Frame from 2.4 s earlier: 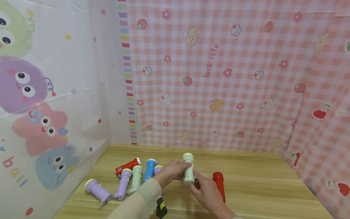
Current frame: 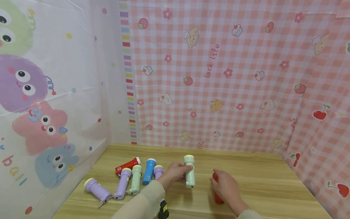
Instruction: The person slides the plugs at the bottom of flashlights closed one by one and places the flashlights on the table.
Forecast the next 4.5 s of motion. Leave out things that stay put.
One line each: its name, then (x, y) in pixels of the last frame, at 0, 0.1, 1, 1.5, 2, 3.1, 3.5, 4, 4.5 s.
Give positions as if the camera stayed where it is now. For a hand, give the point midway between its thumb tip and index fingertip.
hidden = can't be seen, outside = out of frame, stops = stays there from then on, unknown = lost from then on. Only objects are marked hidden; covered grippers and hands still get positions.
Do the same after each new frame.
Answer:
pale green flashlight: (190, 171) (191, 172) (197, 178) (200, 181) (203, 185) (210, 187) stops
left hand: (190, 166) (190, 167) (196, 173) (199, 176) (201, 179) (207, 182) stops
right hand: (210, 171) (212, 171) (215, 180) stops

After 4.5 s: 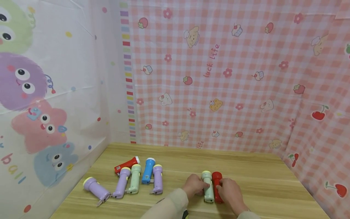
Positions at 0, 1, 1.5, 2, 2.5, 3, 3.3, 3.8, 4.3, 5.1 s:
left hand: (205, 184) (202, 181) (200, 181) (189, 177) (172, 172) (153, 170) (144, 168) (130, 166) (115, 164) (96, 173)

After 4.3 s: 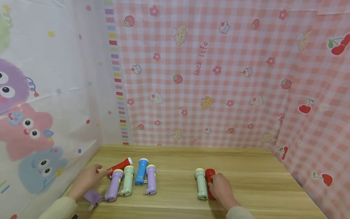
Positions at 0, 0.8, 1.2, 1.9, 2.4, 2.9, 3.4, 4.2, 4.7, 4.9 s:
purple flashlight: (89, 193) (89, 193) (89, 193) (91, 192) (93, 191) (95, 189) (95, 189) (97, 187) stops
left hand: (107, 166) (87, 177) (86, 183) (89, 183) (92, 182) (94, 182) (95, 182) (98, 180) stops

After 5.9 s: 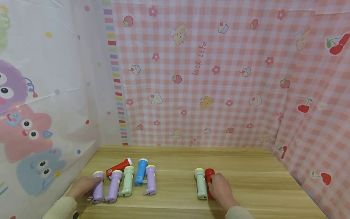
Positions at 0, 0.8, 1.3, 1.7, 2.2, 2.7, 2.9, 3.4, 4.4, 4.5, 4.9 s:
purple flashlight: (98, 187) (97, 182) (102, 177) (108, 173) (117, 170) (124, 168) (127, 168) (134, 168) (150, 167) (151, 166) (157, 167)
left hand: (102, 179) (99, 175) (105, 171) (111, 168) (120, 165) (127, 163) (129, 162) (135, 162) (150, 160) (152, 161) (157, 161)

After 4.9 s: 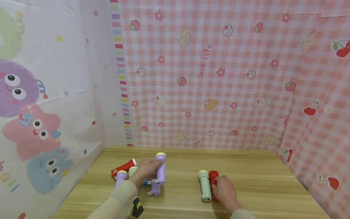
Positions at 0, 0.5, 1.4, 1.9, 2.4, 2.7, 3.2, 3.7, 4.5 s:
purple flashlight: (161, 168) (166, 169) (174, 169) (177, 168) (179, 168) (180, 168) (182, 168) stops
left hand: (161, 162) (167, 162) (174, 162) (176, 162) (178, 162) (179, 162) (180, 161) (181, 162) (183, 163)
right hand: (211, 181) (211, 181) (209, 173) (200, 172) (193, 173) (189, 174) (184, 174) stops

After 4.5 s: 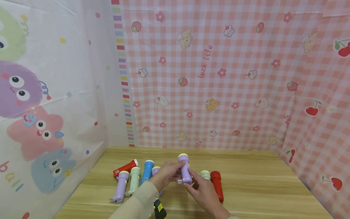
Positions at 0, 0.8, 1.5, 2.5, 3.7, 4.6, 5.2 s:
purple flashlight: (185, 168) (186, 169) (185, 169) (186, 168) (185, 167) (188, 171) (189, 176)
left hand: (185, 163) (184, 164) (184, 164) (186, 163) (184, 162) (188, 167) (188, 170)
right hand: (184, 173) (184, 174) (185, 174) (186, 173) (196, 172) (207, 171) (213, 177)

